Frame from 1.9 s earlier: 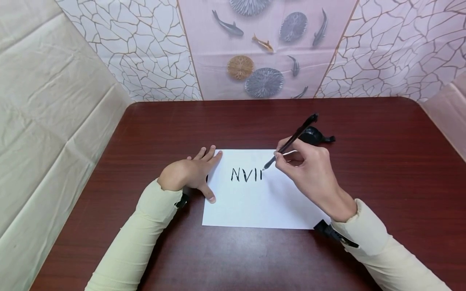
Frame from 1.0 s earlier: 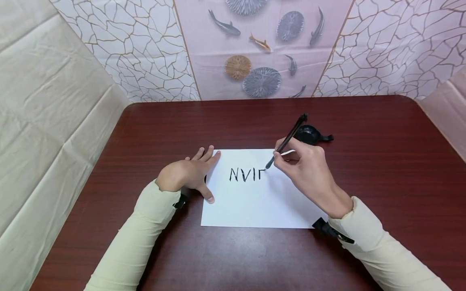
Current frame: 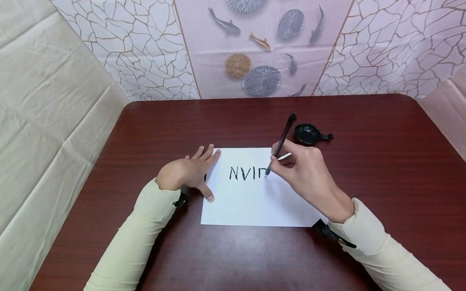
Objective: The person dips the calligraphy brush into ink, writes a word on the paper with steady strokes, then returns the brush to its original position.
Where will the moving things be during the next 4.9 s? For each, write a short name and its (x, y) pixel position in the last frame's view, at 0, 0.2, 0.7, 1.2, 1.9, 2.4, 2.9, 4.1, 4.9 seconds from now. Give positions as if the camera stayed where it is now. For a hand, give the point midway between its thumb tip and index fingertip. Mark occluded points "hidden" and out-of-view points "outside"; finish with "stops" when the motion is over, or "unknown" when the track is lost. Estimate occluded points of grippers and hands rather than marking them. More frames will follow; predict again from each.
black calligraphy brush: (281, 143) (279, 145) (294, 136) (310, 135) (300, 143) (299, 144) (294, 146) (313, 136) (308, 139)
right hand: (277, 158) (275, 160) (283, 149) (295, 145) (293, 151) (291, 153) (290, 159) (303, 148) (300, 149)

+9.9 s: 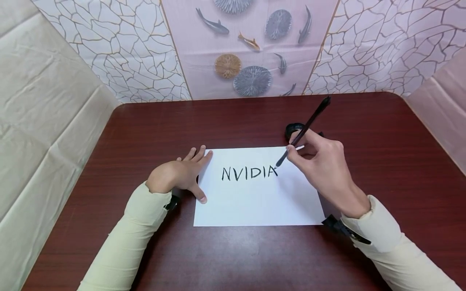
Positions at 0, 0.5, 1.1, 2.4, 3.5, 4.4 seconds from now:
black calligraphy brush: (303, 132) (318, 122) (347, 104) (327, 98) (316, 122) (312, 125)
right hand: (295, 146) (302, 138) (319, 124) (325, 104) (317, 121) (315, 126)

